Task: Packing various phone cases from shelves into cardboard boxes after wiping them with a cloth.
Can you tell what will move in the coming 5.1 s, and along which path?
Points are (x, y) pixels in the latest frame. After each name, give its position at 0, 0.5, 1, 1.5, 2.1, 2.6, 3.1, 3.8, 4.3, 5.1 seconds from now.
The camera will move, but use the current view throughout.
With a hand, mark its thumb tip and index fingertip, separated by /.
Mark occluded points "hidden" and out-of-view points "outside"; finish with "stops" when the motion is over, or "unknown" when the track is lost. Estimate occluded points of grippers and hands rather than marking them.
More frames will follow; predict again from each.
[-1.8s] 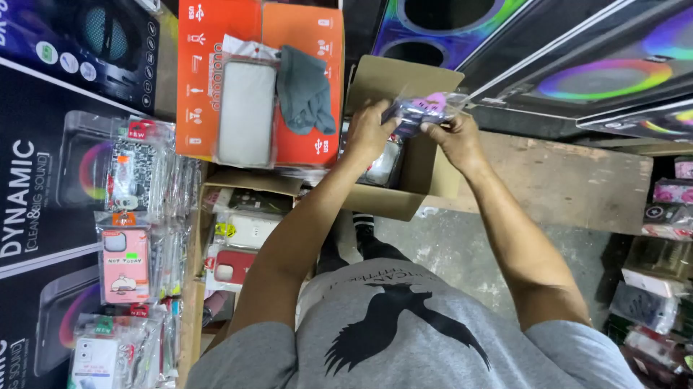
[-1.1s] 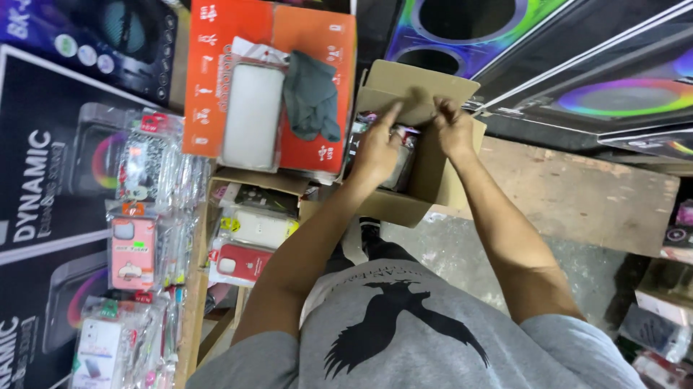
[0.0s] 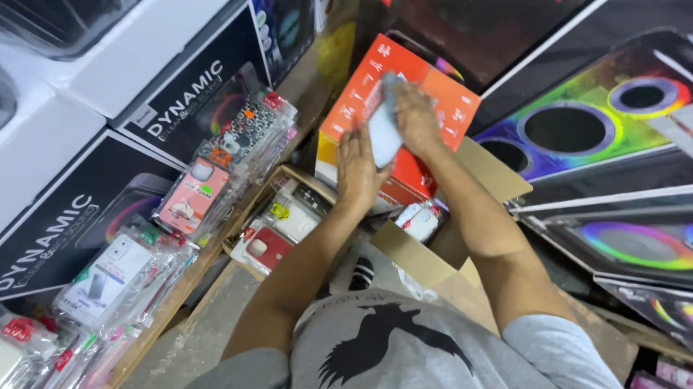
grey-blue cloth: (392, 91) (400, 82) (461, 120) (389, 119) (418, 98) (441, 131) (452, 135) stops
bagged plain white phone case: (382, 132) (384, 123) (401, 117) (403, 122) (391, 131) (416, 111) (551, 198) (486, 225) (453, 206) hidden
left hand: (393, 166)/(364, 121) (394, 163)/(377, 130) (399, 152)/(382, 124) (376, 133)/(377, 138) (377, 138)/(367, 139) (392, 137)/(384, 115) (494, 214)/(492, 189) (456, 242)/(455, 229) (462, 226)/(464, 213) (277, 273)/(275, 256)
right hand: (397, 109)/(390, 85) (401, 97)/(397, 83) (467, 126)/(468, 117) (391, 129)/(388, 107) (421, 105)/(421, 94) (463, 122)/(459, 112) (577, 208)/(578, 200) (497, 246)/(509, 238) (495, 216)/(497, 203) (315, 255)/(305, 248)

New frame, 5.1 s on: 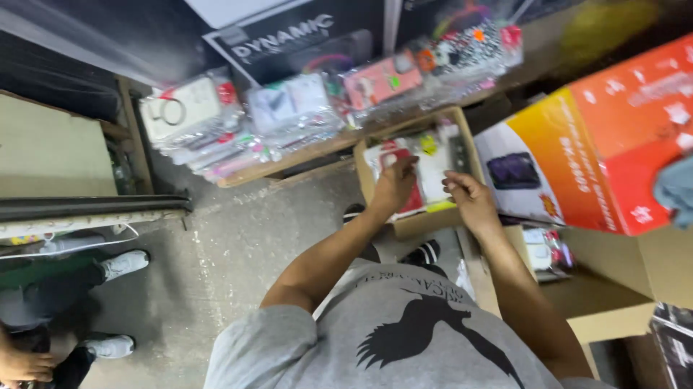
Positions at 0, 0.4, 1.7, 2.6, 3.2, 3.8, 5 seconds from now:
stack of bagged phone cases: (195, 121) (195, 121) (212, 125) (218, 134) (212, 134) (199, 151) (486, 228)
bagged white phone case with black ring: (186, 110) (186, 110) (204, 113) (217, 119) (214, 122) (201, 139) (491, 210)
left hand: (411, 174)/(418, 161) (326, 149)/(328, 134) (128, 132)/(128, 134) (147, 131)/(150, 139) (143, 138)/(145, 141) (115, 161)/(118, 158) (441, 228)/(418, 181)
right hand: (452, 185)/(447, 174) (376, 171)/(372, 163) (203, 113)/(225, 111) (198, 119)/(244, 133) (198, 118)/(226, 130) (193, 139)/(212, 150) (541, 261)/(540, 239)

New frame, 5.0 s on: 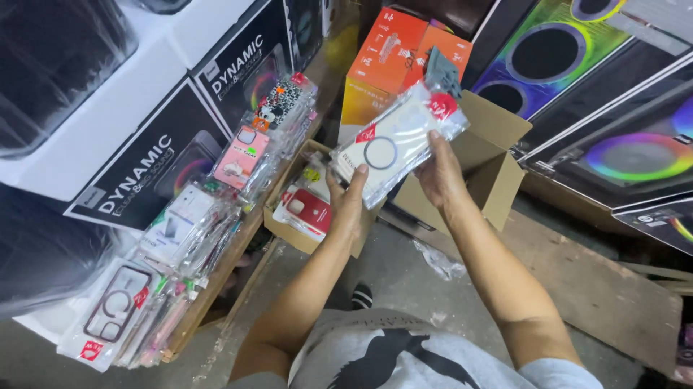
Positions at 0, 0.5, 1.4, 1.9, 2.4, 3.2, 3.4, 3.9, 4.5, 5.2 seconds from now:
grey-blue cloth: (442, 73) (439, 65) (435, 54) (385, 9) (386, 11) outside outside outside outside (403, 6)
stack of bagged phone cases: (398, 149) outside outside outside outside outside outside outside stops
bagged white phone case with black ring: (393, 140) (425, 31) (413, 8) (414, 6) (416, 5) (410, 11) (412, 10) outside (396, 16) (398, 22)
left hand: (368, 162)/(332, 159) (406, 46)/(377, 64) (396, 41)/(377, 13) (392, 47)/(373, 19) (393, 47)/(374, 23) (397, 42)/(385, 14) (415, 47)/(404, 21) outside (400, 26)/(397, 32) (396, 41)/(386, 44)
right hand: (435, 128)/(429, 125) (460, 3)/(460, 27) (431, 60)/(430, 47) (393, 28)/(379, 18) (395, 31)/(383, 16) (444, 1)/outside outside outside (414, 13)/outside (406, 27)/(401, 5)

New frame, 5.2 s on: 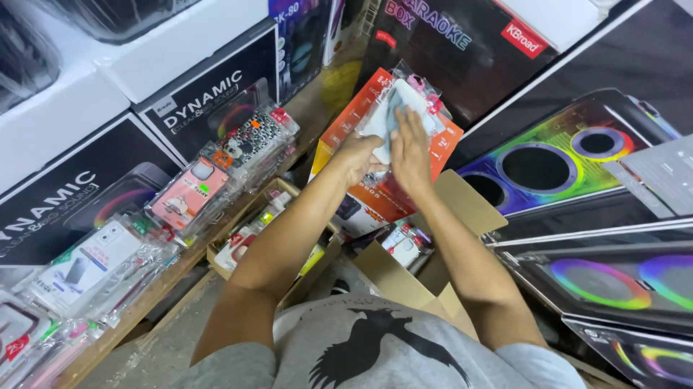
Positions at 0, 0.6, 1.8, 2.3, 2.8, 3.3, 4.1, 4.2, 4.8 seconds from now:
grey-blue cloth: (395, 113) (403, 113) (438, 155) (441, 175) (441, 175) (441, 175) (437, 154) (463, 145) (408, 95)
bagged white phone case with black ring: (390, 119) (388, 132) (397, 130) (518, 191) (491, 243) (434, 241) (405, 243) stops
bagged clear phone case with printed insert: hidden hidden hidden (409, 144) (409, 144) (409, 144) (408, 131) (407, 125) (390, 129)
left hand: (383, 139)/(373, 134) (386, 140)/(379, 140) (379, 144)/(372, 144) (474, 220)/(510, 185) (457, 247)/(463, 235) (421, 252)/(421, 231) (396, 171)/(384, 122) (394, 168)/(377, 113) (396, 166)/(369, 115)
right hand: (394, 134)/(395, 110) (414, 132)/(403, 131) (436, 163)/(450, 150) (582, 211)/(533, 176) (501, 258)/(505, 247) (444, 275)/(451, 270) (436, 170)/(441, 157) (460, 152)/(477, 133) (405, 103)/(410, 87)

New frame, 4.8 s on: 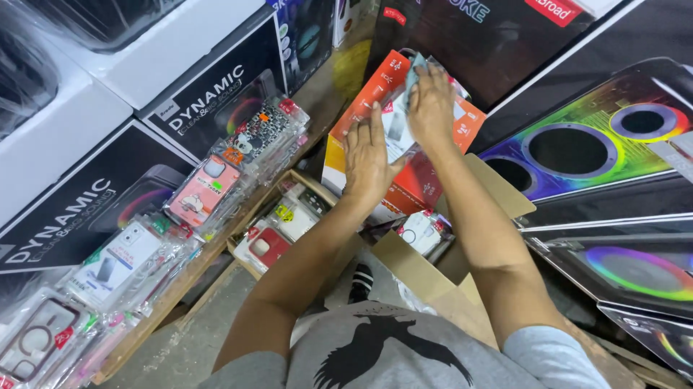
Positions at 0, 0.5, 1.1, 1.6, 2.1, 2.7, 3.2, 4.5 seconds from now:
grey-blue cloth: (416, 78) (424, 77) (430, 94) (500, 74) (413, 85) (423, 67) (393, 73) (405, 109)
bagged clear phone case with printed insert: (398, 117) (405, 122) (410, 112) (426, 100) (398, 113) (402, 113) (398, 122) (371, 121)
left hand: (406, 157)/(373, 104) (404, 160)/(382, 110) (406, 157)/(392, 111) (407, 95)/(417, 113) (389, 119)/(389, 123) (387, 122)/(379, 120) (383, 128)/(380, 124) (401, 166)/(407, 143)
right hand: (414, 87)/(419, 69) (424, 85)/(425, 76) (431, 114)/(429, 97) (504, 97)/(506, 70) (413, 107)/(414, 82) (427, 83)/(426, 65) (403, 89)/(391, 71) (418, 127)/(410, 105)

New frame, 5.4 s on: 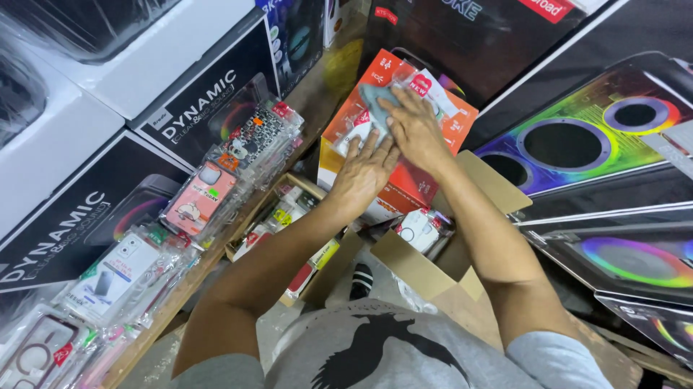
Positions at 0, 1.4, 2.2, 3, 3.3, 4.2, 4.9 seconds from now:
grey-blue cloth: (379, 103) (446, 173) (446, 173) (448, 156) (480, 136) (419, 110) (504, 88)
bagged clear phone case with printed insert: (379, 119) (526, 174) (457, 227) hidden hidden hidden hidden
bagged black phone case with gold G: (421, 123) (421, 123) (421, 123) (421, 123) (424, 118) (413, 132) (446, 116)
left hand: (385, 166)/(396, 147) (494, 265)/(512, 212) (434, 244)/(436, 227) (460, 189)/(472, 170) (407, 162)/(384, 109) (409, 163)/(390, 126) (421, 120)/(429, 128)
right hand: (392, 121)/(378, 102) (542, 194)/(535, 178) (467, 244)/(470, 236) (456, 168)/(459, 150) (480, 148)/(486, 129) (427, 130)/(420, 110) (506, 113)/(511, 90)

